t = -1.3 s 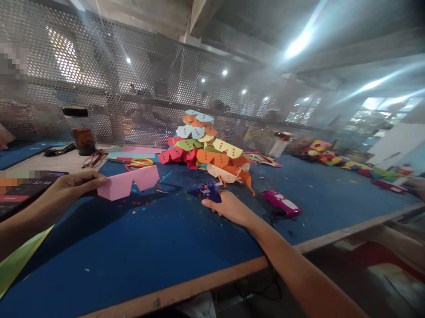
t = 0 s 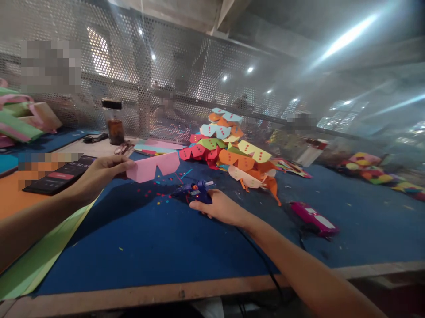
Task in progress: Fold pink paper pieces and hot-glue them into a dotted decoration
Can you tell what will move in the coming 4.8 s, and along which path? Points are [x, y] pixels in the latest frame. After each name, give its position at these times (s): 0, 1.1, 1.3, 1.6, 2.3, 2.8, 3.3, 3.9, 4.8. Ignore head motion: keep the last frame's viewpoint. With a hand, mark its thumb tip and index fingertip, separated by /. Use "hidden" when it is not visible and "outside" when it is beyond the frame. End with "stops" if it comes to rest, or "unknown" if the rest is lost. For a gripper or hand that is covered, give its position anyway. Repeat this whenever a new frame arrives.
pink folded paper glasses: [153, 165] [156, 169] [158, 173] [160, 177] stops
blue hot glue gun: [195, 192] [204, 183] [208, 177] [207, 179] [206, 182] stops
left hand: [138, 165]/[133, 170] [141, 168]/[136, 173] [143, 171]/[139, 177] [143, 171]/[140, 179] stops
right hand: [189, 203]/[195, 206] [196, 195]/[203, 201] [201, 189]/[202, 194] [199, 190]/[197, 187] [197, 191]/[195, 186] stops

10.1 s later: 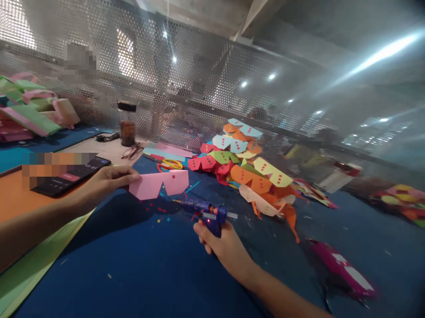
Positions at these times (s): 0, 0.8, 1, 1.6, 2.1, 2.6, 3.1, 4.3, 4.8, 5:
blue hot glue gun: [206, 212] [192, 214] [190, 215] [189, 214] [198, 214] [209, 207] stops
right hand: [194, 221]/[200, 236] [186, 227]/[184, 226] [185, 227]/[183, 227] [183, 228]/[183, 224] [188, 225]/[188, 226] [198, 217]/[203, 229] [197, 217]/[200, 224] [196, 219]/[199, 227] stops

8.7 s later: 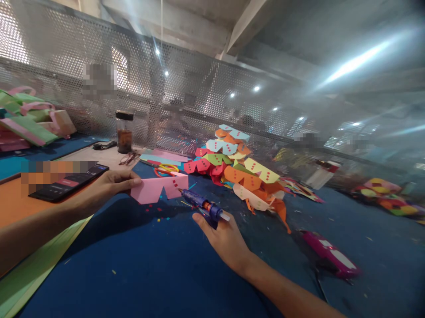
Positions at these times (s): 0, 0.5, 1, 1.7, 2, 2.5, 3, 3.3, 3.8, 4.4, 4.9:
pink folded paper glasses: [161, 187] [160, 187] [160, 185] [156, 178] [155, 177] [156, 177] [156, 177] [155, 177] [157, 181] stops
blue hot glue gun: [203, 206] [203, 205] [207, 205] [187, 208] [187, 210] [184, 210] [186, 209] [192, 209] [204, 203] [201, 203] [199, 204]
left hand: [142, 182]/[140, 188] [142, 181]/[139, 187] [143, 181]/[139, 187] [140, 177]/[136, 180] [141, 176]/[136, 180] [140, 175]/[136, 180] [141, 176]/[137, 179] [140, 176]/[136, 180] [141, 178]/[137, 183] stops
right hand: [195, 213]/[197, 216] [196, 213]/[198, 216] [197, 212]/[201, 221] [179, 220]/[180, 225] [179, 223]/[180, 224] [178, 223]/[178, 219] [179, 222]/[178, 221] [183, 221]/[182, 222] [194, 212]/[200, 221] [193, 212]/[200, 216] [194, 212]/[200, 217]

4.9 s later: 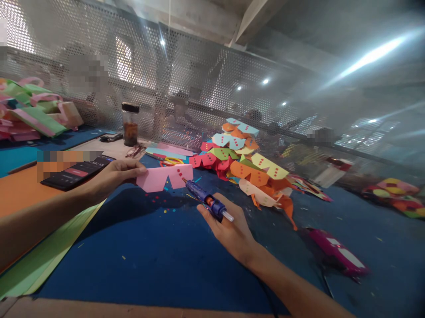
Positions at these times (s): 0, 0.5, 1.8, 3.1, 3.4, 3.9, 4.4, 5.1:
pink folded paper glasses: [165, 176] [165, 176] [166, 177] [166, 177] [167, 178] [170, 183] [171, 185] [172, 187]
blue hot glue gun: [207, 198] [206, 199] [209, 199] [190, 218] [188, 218] [179, 203] stops
left hand: [150, 172]/[145, 177] [150, 171]/[146, 177] [150, 172]/[146, 178] [149, 172]/[144, 177] [150, 173]/[145, 178] [151, 177]/[149, 183] stops
right hand: [201, 205]/[207, 210] [201, 205]/[206, 209] [203, 204]/[210, 212] [195, 229]/[195, 224] [195, 230]/[193, 225] [179, 213]/[183, 212] [180, 212]/[185, 211] [179, 213]/[185, 214]

